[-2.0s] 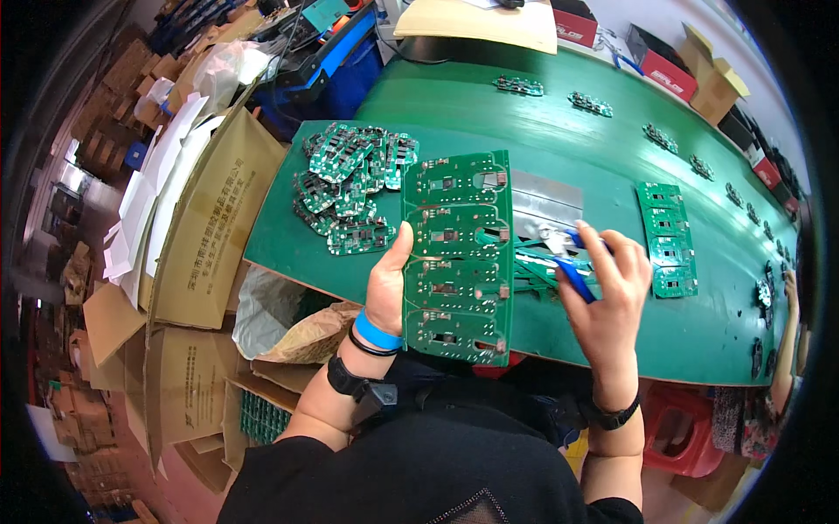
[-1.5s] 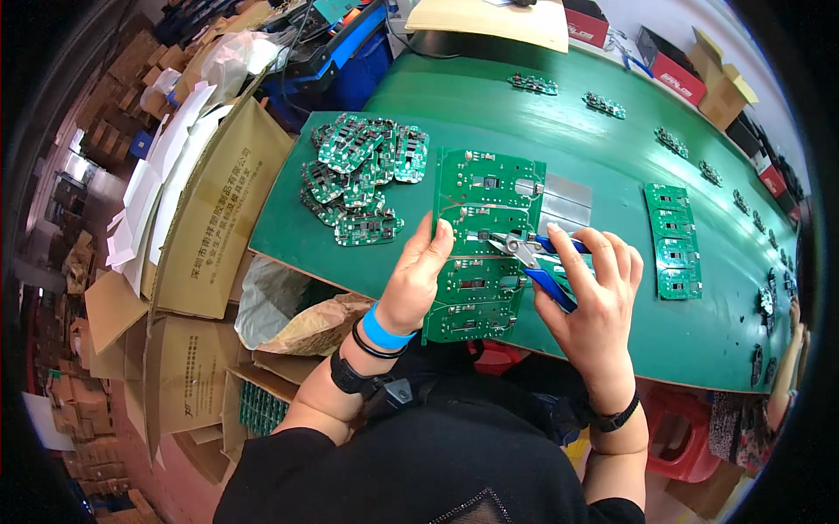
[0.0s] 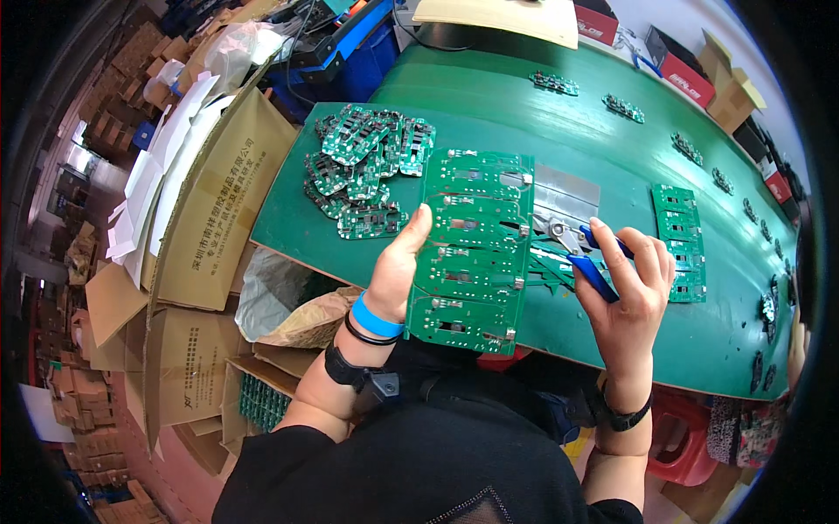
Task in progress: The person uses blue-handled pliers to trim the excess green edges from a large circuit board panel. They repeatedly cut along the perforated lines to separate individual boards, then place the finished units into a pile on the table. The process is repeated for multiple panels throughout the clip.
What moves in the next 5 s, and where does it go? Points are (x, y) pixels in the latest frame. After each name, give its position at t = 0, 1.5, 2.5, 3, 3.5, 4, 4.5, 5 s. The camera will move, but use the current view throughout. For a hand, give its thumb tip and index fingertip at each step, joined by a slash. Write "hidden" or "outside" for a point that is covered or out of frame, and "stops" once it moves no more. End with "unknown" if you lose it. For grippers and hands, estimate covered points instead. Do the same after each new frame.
blue-handled pliers: (579, 252) (529, 282) (561, 256) (556, 276) (517, 301) (516, 299) (515, 299) (567, 264)
large green circuit board panel: (472, 250) (480, 226) (469, 256) (469, 222) (463, 211) (461, 208) (459, 207) (452, 230)
left hand: (426, 203)/(476, 202) (438, 191)/(468, 172) (423, 206)/(492, 203) (421, 182)/(464, 170) (412, 170)/(446, 155) (410, 168)/(444, 153) (414, 167)/(445, 153) (402, 185)/(465, 180)
right hand: (581, 278)/(593, 226) (541, 309)/(544, 254) (562, 275)/(574, 230) (568, 304)/(581, 250) (535, 326)/(532, 270) (532, 324)/(532, 267) (536, 323)/(530, 270) (569, 289)/(582, 243)

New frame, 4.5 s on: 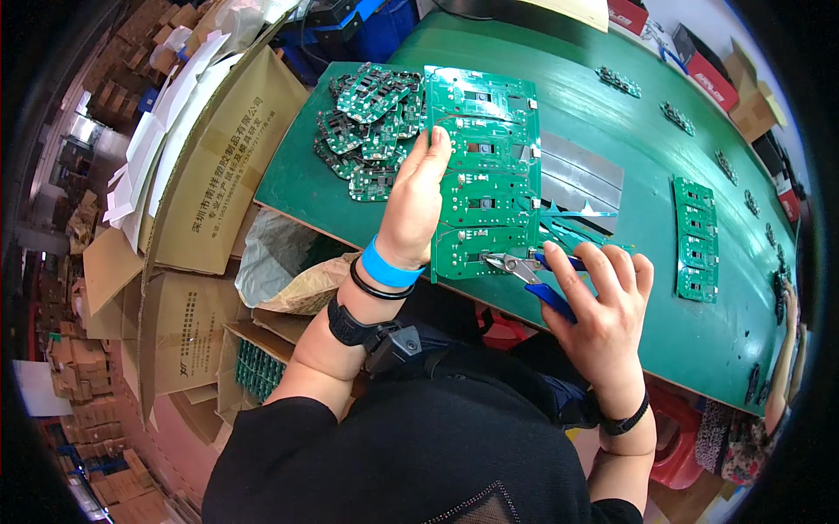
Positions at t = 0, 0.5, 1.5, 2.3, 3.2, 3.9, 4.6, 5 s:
blue-handled pliers: (537, 278) (593, 246) (633, 304) (626, 299) stops
large green circuit board panel: (484, 176) (473, 199) (487, 231) (513, 252) (595, 153) (578, 136) (562, 137) (579, 163)
left hand: (439, 129)/(472, 117) (424, 147)/(489, 148) (452, 179)/(516, 185) (477, 171)/(547, 196) (597, 144)/(613, 133) (607, 125)/(597, 106) (596, 107)/(578, 121) (623, 126)/(604, 141)
right hand: (553, 305)/(554, 249) (590, 272)/(609, 227) (626, 329)/(652, 284) (580, 228)/(584, 225) (562, 240)/(562, 238) (590, 222)/(590, 215) (621, 247)/(625, 228) (625, 194)/(614, 166)

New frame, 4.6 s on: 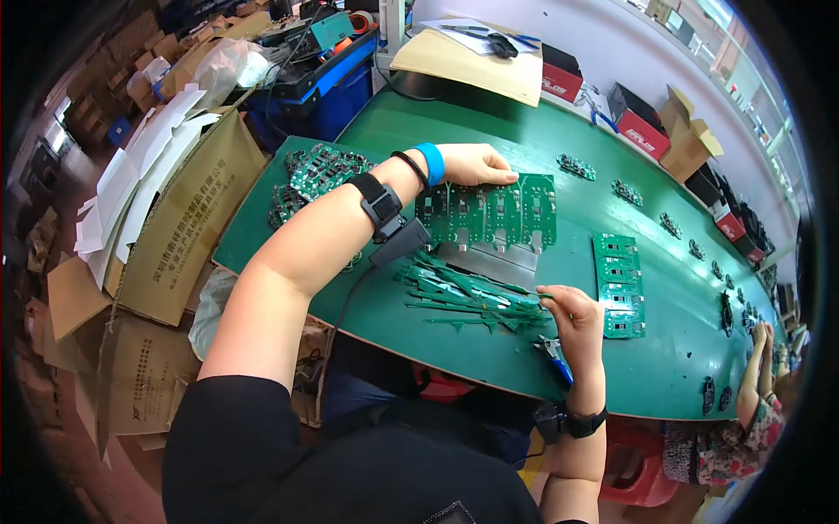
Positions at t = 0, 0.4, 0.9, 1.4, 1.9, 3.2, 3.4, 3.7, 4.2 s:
large green circuit board panel: (488, 212) (500, 235) (497, 223) (494, 213) hidden hidden hidden hidden hidden
small green circuit board: hidden hidden hidden hidden (496, 114) (529, 142) stops
small green circuit board: hidden hidden hidden hidden (522, 212) (555, 233) (543, 200) (411, 100) (401, 106)
small green circuit board: hidden hidden hidden hidden (551, 252) (564, 294) (560, 293) (560, 300) (560, 304)
left hand: (518, 183)/(503, 196) (539, 199)/(524, 213) (479, 228)/(483, 215) (492, 179)/(487, 174) (487, 96)/(481, 101) (555, 229)/(566, 212) (540, 207)/(554, 196) (403, 96)/(401, 93) (442, 123)/(436, 121)
right hand: (542, 304)/(545, 287) (537, 259)/(525, 237) (526, 237)/(528, 224) (524, 197)/(531, 191) (529, 224)/(532, 215) (564, 255)/(566, 245) (563, 250)/(568, 232) (558, 254)/(554, 251) (558, 255)/(553, 256)

